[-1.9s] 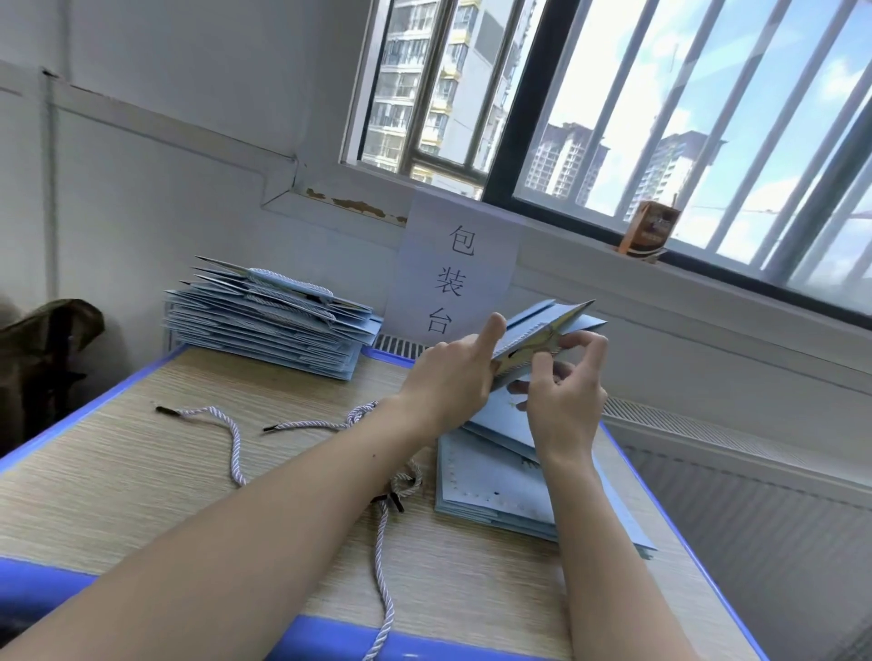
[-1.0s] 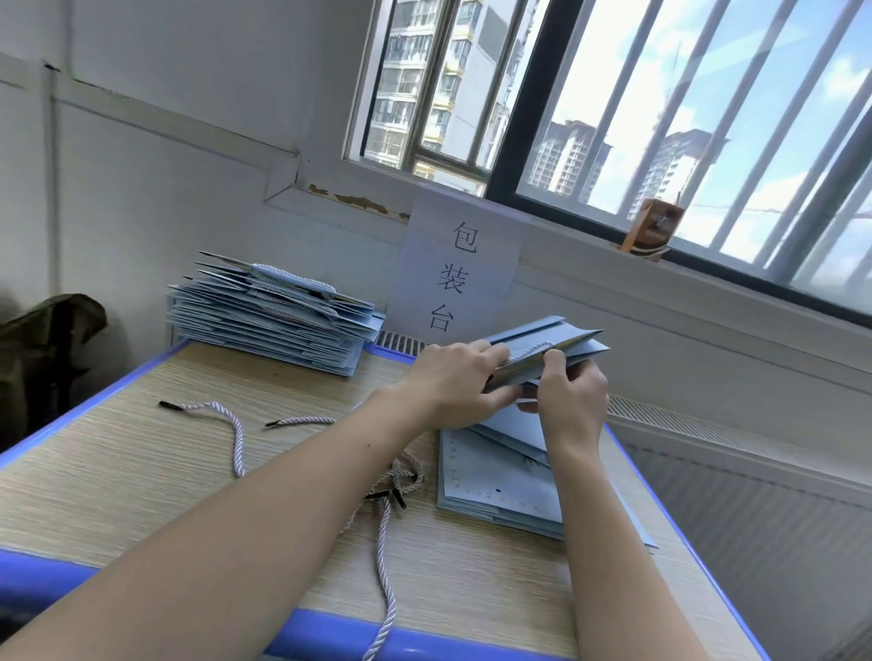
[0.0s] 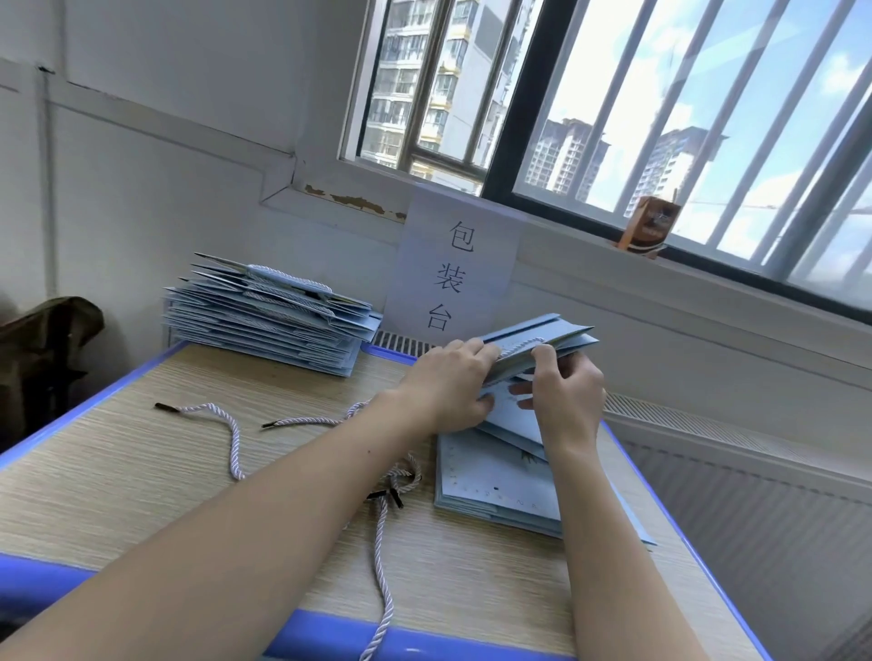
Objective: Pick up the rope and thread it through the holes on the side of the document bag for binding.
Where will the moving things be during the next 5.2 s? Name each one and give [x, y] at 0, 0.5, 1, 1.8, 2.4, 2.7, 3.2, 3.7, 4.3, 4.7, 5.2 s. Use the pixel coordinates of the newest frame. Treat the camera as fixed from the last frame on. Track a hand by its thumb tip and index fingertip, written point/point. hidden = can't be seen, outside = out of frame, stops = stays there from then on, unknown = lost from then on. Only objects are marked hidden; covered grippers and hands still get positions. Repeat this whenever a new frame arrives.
light blue paper bag: [531, 339] [545, 343] [521, 287] [294, 285] [288, 269] stops
light blue paper bag: [512, 420] [512, 420] [512, 420] [512, 420] [541, 401] [538, 402] [506, 406] [501, 409] [486, 414] [488, 424] [487, 430]
white twisted rope with black tips: hidden hidden hidden [374, 433] [374, 433] [374, 433] [377, 443] [423, 365] [455, 339] [463, 385] [463, 398]
left hand: [494, 388]/[498, 353] [462, 357]/[505, 332] [457, 350]/[482, 335] [300, 296]/[293, 301] [440, 347]/[440, 344] [453, 387]/[457, 374] [401, 449]/[403, 431] [432, 339]/[435, 339] [428, 340]/[433, 339] [445, 436]/[446, 404] [447, 432]/[443, 405]
right hand: [541, 349]/[530, 360] [531, 333]/[511, 365] [547, 340]/[539, 354] [380, 306]/[381, 341] [468, 377]/[482, 376] [474, 384]/[480, 385] [472, 388]/[473, 398] [474, 390]/[464, 392] [478, 366]/[477, 374] [465, 391]/[460, 400] [455, 393]/[456, 402]

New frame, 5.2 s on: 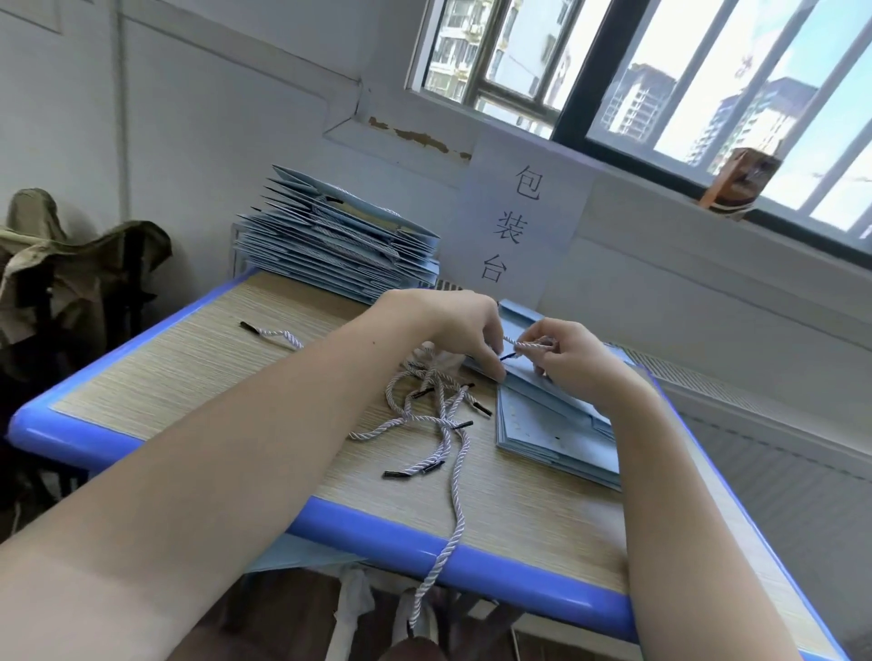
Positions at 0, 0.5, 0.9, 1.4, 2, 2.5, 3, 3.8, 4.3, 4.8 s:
white twisted rope with black tips: [531, 345] [535, 342] [532, 344] [539, 342] [532, 345] [531, 344] [530, 351] [530, 322] [528, 337] [526, 334]
left hand: [508, 378]/[502, 352] [508, 373]/[500, 354] [513, 364]/[501, 359] [508, 352]/[503, 359] [509, 353]/[512, 341] [508, 353]/[514, 353] [489, 371]/[492, 354] [514, 317]/[488, 332] [486, 338]/[503, 352] [491, 369]/[499, 351]
right hand: [516, 342]/[517, 350] [512, 354]/[524, 348] [510, 347]/[513, 346] [534, 351]/[514, 344] [530, 351]/[516, 347] [515, 345]/[516, 347] [521, 355]/[511, 353] [517, 352]/[510, 358] stops

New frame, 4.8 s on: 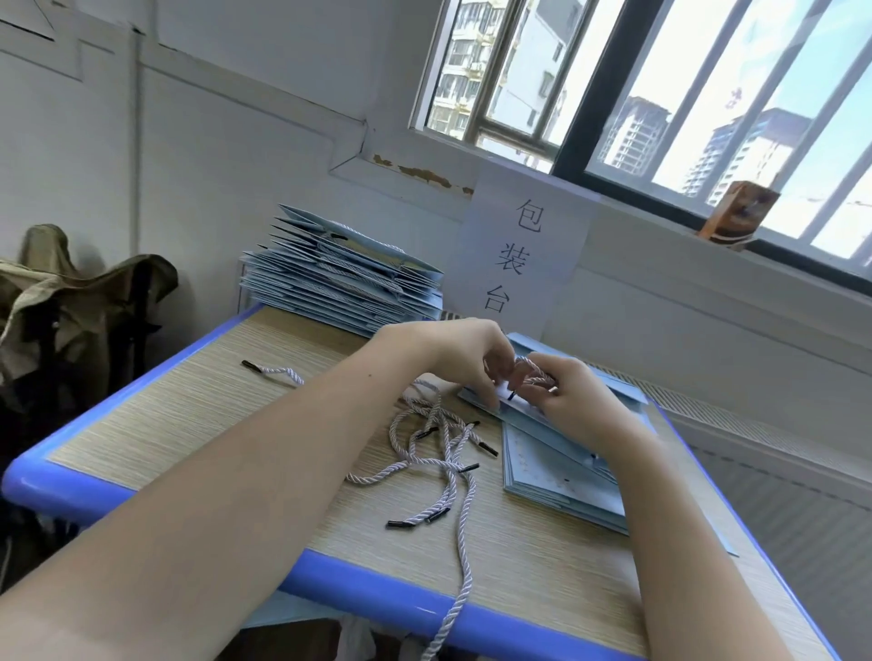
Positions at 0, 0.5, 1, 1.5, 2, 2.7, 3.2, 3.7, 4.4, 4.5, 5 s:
light blue paper bag: [538, 413] [547, 405] [555, 400] [558, 402] [561, 406] [593, 405] [583, 410] [557, 400] [543, 373] stops
white twisted rope with black tips: [531, 372] [530, 358] [534, 354] [529, 353] [524, 355] [515, 369] [536, 366] [561, 366] [555, 390] [556, 391] [560, 386]
left hand: [496, 406]/[504, 387] [505, 362]/[504, 368] [505, 348]/[515, 354] [524, 364]/[522, 360] [509, 357]/[504, 362] [494, 379]/[502, 388] [507, 400]/[504, 397] [532, 388]/[520, 380] [534, 396]/[528, 379] [537, 397]/[526, 380] [534, 384]/[523, 380]
right hand: [519, 386]/[511, 390] [521, 366]/[535, 390] [524, 369]/[520, 365] [522, 364]/[521, 358] [520, 366]/[516, 363] [512, 379]/[515, 375] [544, 341]/[539, 356] [562, 330]/[545, 324] [568, 364]/[555, 369] [572, 374]/[555, 378] [573, 355]/[564, 356]

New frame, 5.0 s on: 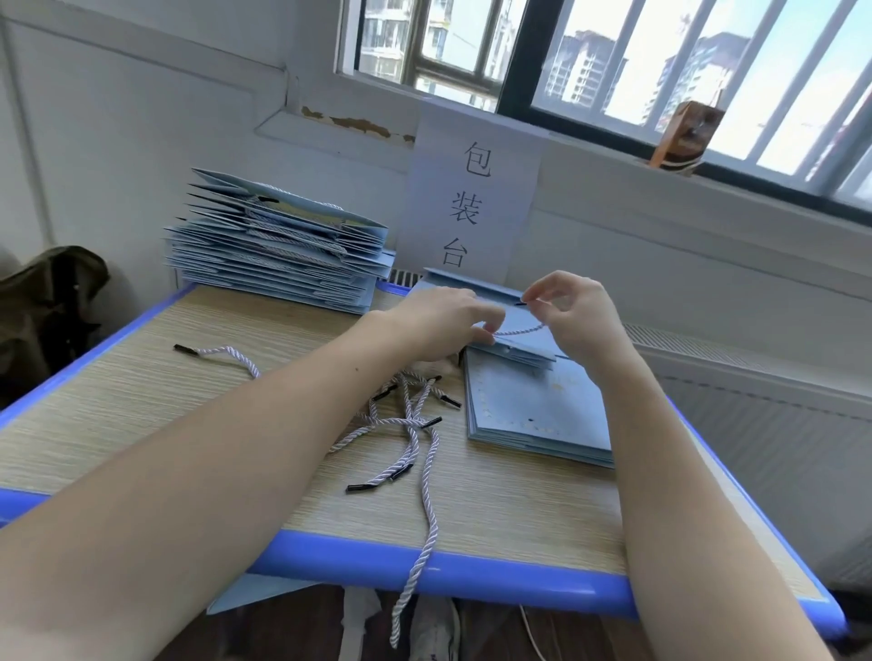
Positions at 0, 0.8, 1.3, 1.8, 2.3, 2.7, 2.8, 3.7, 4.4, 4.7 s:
light blue paper bag: [504, 322] [500, 316] [497, 317] [498, 315] [499, 312] [492, 313] [493, 313] [474, 308] [469, 307] [479, 307]
white twisted rope with black tips: [520, 330] [502, 334] [497, 335] [495, 311] [505, 310] [502, 324] [500, 324] [421, 333] [471, 341] [475, 342]
left hand: [494, 331]/[484, 329] [493, 335]/[490, 334] [492, 329]/[478, 332] [492, 293]/[472, 304] [492, 294]/[486, 293] [503, 323]/[497, 318] [503, 323]/[504, 320] [408, 306]/[424, 303] [428, 315]/[419, 323] [443, 310]/[442, 319]
right hand: [530, 298]/[521, 299] [515, 327]/[514, 319] [510, 333]/[506, 327] [515, 301]/[507, 325] [521, 314]/[510, 311] stops

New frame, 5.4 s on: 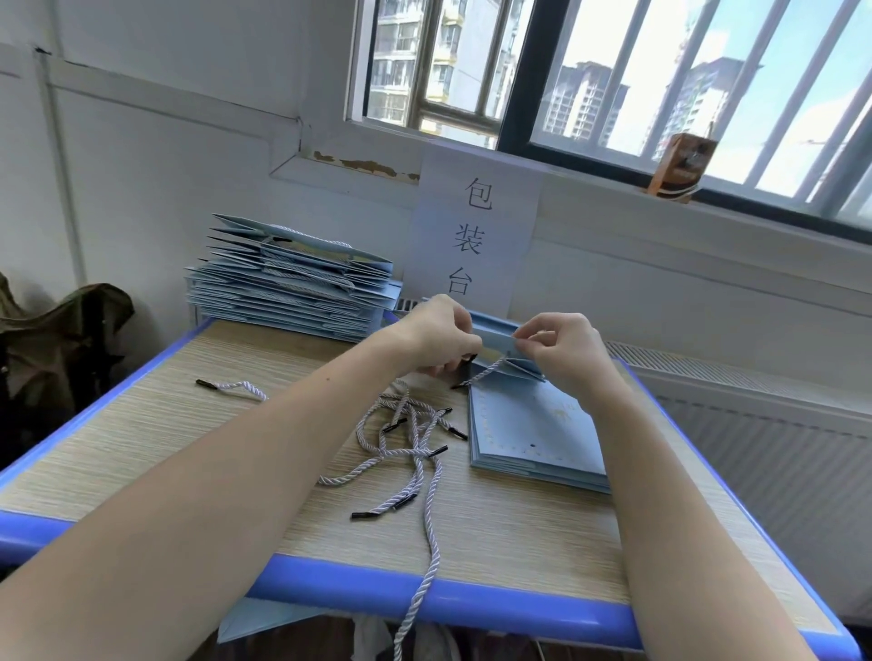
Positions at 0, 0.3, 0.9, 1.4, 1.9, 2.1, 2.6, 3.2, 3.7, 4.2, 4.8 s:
light blue paper bag: [490, 341] [487, 339] [483, 339] [483, 341] [485, 340] [486, 342] [494, 346] [518, 341] [489, 336] [497, 263] [547, 371]
white twisted rope with black tips: [484, 371] [479, 366] [468, 350] [466, 351] [471, 351] hidden hidden hidden hidden hidden hidden
white twisted rope with black tips: [429, 523] [429, 523] [429, 523] [429, 523] [429, 523] [429, 523] [429, 523] [429, 502] [473, 394] [473, 368] [486, 392]
left hand: [468, 345]/[467, 354] [477, 337]/[468, 344] [455, 326]/[458, 331] [435, 318]/[459, 306] [442, 329]/[453, 335] [444, 327]/[459, 325] [464, 348]/[462, 351] [452, 337]/[460, 327] [452, 354]/[477, 343] [444, 295]/[460, 288] [465, 320]/[469, 322]
right hand: [519, 341]/[512, 339] [510, 342]/[505, 341] [509, 342]/[505, 341] [504, 343]/[501, 343] [508, 346]/[506, 345] [506, 347]/[504, 346] [497, 375]/[503, 369] [440, 403]/[449, 400] [502, 343]/[496, 345] [504, 290]/[500, 287] [498, 307]/[502, 318]

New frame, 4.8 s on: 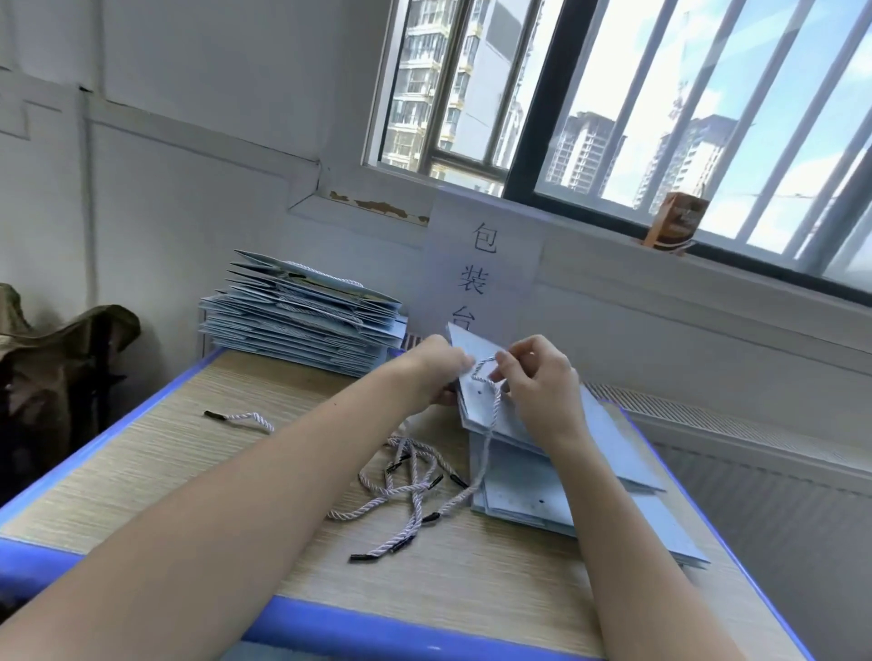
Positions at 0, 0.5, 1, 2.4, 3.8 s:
light blue paper bag: [548, 416] [557, 425] [563, 429] [568, 431] [589, 443]
white twisted rope with black tips: [489, 436] [491, 459] [489, 461] [502, 449] [530, 471]
left hand: [469, 361]/[473, 363] [463, 376]/[472, 366] [460, 382]/[476, 372] [466, 379]/[475, 367] [483, 375]/[496, 377]
right hand: [501, 351]/[505, 363] [500, 380]/[512, 388] [487, 392]/[494, 394] [499, 375]/[499, 373] [508, 362]/[502, 364]

